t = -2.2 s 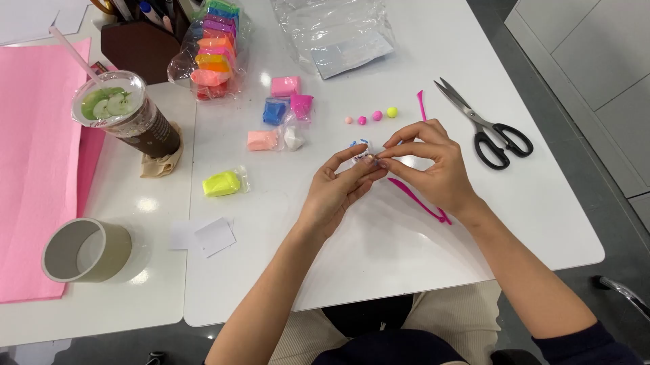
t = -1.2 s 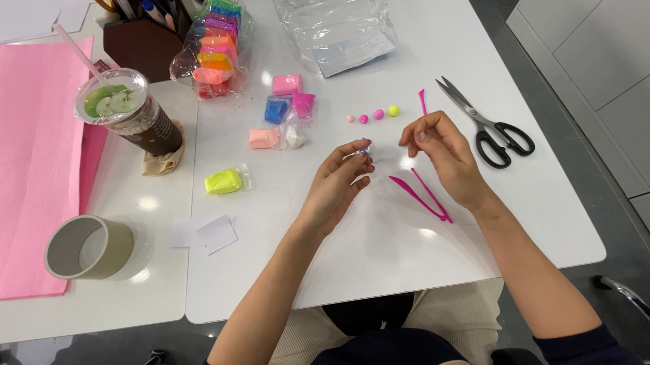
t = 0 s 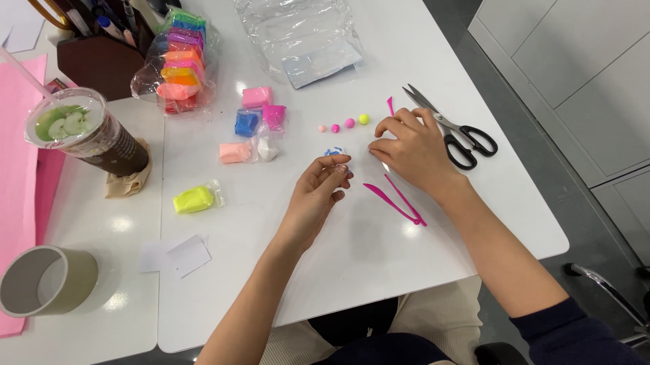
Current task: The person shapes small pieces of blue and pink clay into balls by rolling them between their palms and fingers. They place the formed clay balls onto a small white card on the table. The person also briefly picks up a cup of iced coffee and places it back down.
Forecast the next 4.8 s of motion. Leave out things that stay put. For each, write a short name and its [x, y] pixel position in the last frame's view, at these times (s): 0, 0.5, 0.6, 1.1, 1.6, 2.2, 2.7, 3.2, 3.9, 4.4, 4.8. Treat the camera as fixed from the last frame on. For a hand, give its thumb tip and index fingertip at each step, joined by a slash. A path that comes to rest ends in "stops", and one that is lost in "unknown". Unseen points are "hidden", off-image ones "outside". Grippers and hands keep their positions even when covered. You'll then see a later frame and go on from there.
blue clay ball: hidden [363, 145] [361, 157] [358, 177] [363, 183] [392, 138] [390, 150] stops
left hand: [342, 170]/[350, 159] [356, 181]/[358, 169] [361, 180]/[368, 172] [354, 173]/[364, 180] [358, 181]/[368, 183] [387, 143]/[392, 130] [388, 139]/[385, 136] [372, 165]/[368, 165] [331, 170]/[344, 180] [324, 185]/[327, 176] [338, 201]/[329, 191]
right hand: [372, 143]/[375, 146] [368, 143]/[366, 135] [364, 152]/[362, 143] [358, 173]/[353, 158] [362, 177]/[357, 172] [413, 122]/[417, 113] [412, 120]/[407, 112] [398, 142]/[398, 143] [383, 165]/[385, 164] [360, 205]/[352, 185] [360, 193]/[353, 182]

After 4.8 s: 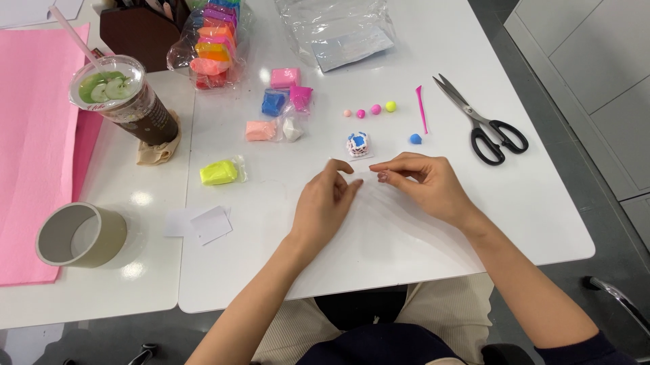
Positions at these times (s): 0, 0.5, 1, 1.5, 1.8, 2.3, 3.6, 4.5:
tiny blue clay piece: hidden hidden hidden [361, 204] [362, 202] hidden [377, 192] [393, 181]
left hand: [358, 185]/[349, 175] [355, 173]/[357, 166] [330, 158]/[374, 146] [344, 163]/[382, 141] [339, 164]/[386, 140] [319, 167]/[379, 142] [330, 158]/[397, 144] [377, 175]/[384, 155]
right hand: [381, 179]/[374, 167] [381, 184]/[378, 169] [364, 200]/[360, 189] [362, 214]/[360, 202] [382, 195]/[375, 198] [376, 211]/[371, 209] [381, 196]/[379, 188] [399, 179]/[399, 173]

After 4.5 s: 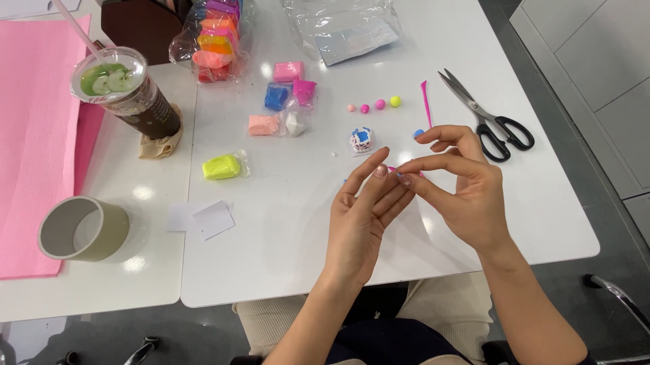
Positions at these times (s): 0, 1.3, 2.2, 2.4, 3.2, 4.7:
left hand: [383, 170]/[389, 150] [388, 180]/[380, 149] [324, 150]/[378, 133] [317, 150]/[375, 127] [296, 126]/[321, 116] [352, 140]/[372, 141]
right hand: [404, 175]/[404, 168] [393, 187]/[392, 176] [379, 250]/[360, 203] [387, 220]/[371, 200] [374, 180]/[377, 173] [396, 139]/[393, 143]

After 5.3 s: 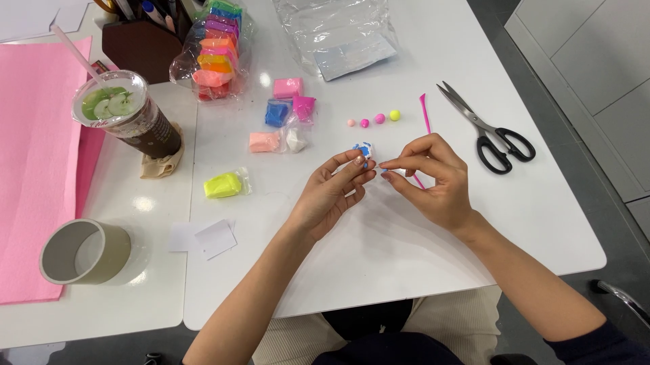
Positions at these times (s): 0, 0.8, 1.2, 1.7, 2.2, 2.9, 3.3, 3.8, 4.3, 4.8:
tiny blue clay piece: [384, 170] [383, 173] [386, 199] [366, 211] [364, 211] [364, 214] stops
left hand: [361, 159]/[362, 154] [373, 175]/[364, 152] [366, 211]/[358, 180] [358, 220]/[354, 187] [350, 235]/[351, 200] [367, 245]/[354, 202] [367, 244]/[355, 201] [369, 246]/[352, 201] [369, 245]/[350, 200] [367, 245]/[355, 202]
right hand: [385, 171]/[386, 165] [384, 175]/[388, 168] [390, 203]/[391, 195] [375, 216]/[372, 210] [377, 218]/[371, 203] [378, 225]/[369, 216] stops

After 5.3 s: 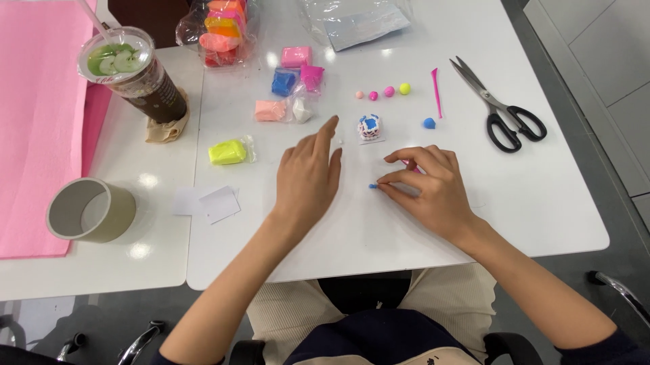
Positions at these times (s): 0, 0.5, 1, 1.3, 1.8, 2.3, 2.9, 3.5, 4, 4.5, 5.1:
tiny blue clay piece: [375, 186] [396, 174] [395, 174] [383, 177] stops
tiny blue clay piece: [371, 186] [393, 174] [393, 174] [387, 176] [378, 180] stops
tiny white clay piece: [341, 142] hidden hidden hidden [358, 151] [387, 186] [400, 202] hidden hidden hidden hidden
left hand: [335, 151]/[332, 119] [335, 149]/[340, 126] [334, 148]/[339, 128] [335, 146]/[338, 128] [354, 150]/[346, 135] [386, 186]/[380, 176] [398, 205]/[383, 181] [355, 157]/[345, 143] [344, 146]/[340, 128] [344, 144]/[327, 112] [343, 138]/[320, 108]
right hand: [382, 182]/[383, 182] [410, 169]/[410, 165] [395, 177]/[397, 168] [387, 175]/[389, 172] [388, 167]/[385, 159] [395, 183]/[395, 184] [407, 196]/[407, 203] [469, 174]/[459, 187] [422, 192]/[424, 178] [416, 195]/[420, 183] [410, 193]/[412, 184]

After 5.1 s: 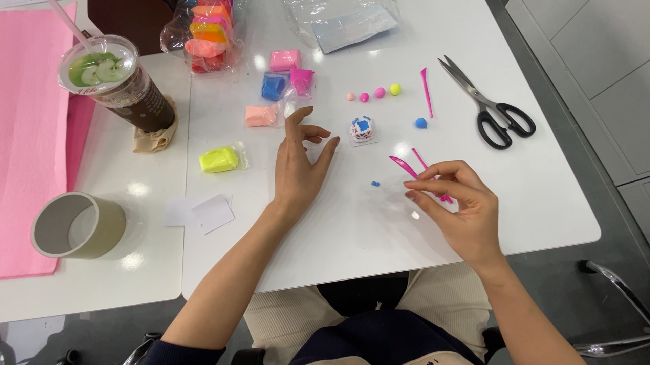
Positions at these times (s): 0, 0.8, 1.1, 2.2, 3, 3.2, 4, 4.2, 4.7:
right hand: [406, 194]/[408, 186] [375, 185]/[371, 176] [372, 188]/[369, 179] [384, 188]/[381, 178] [387, 201]/[378, 187] [385, 201]/[377, 187] [385, 187]/[383, 181] stops

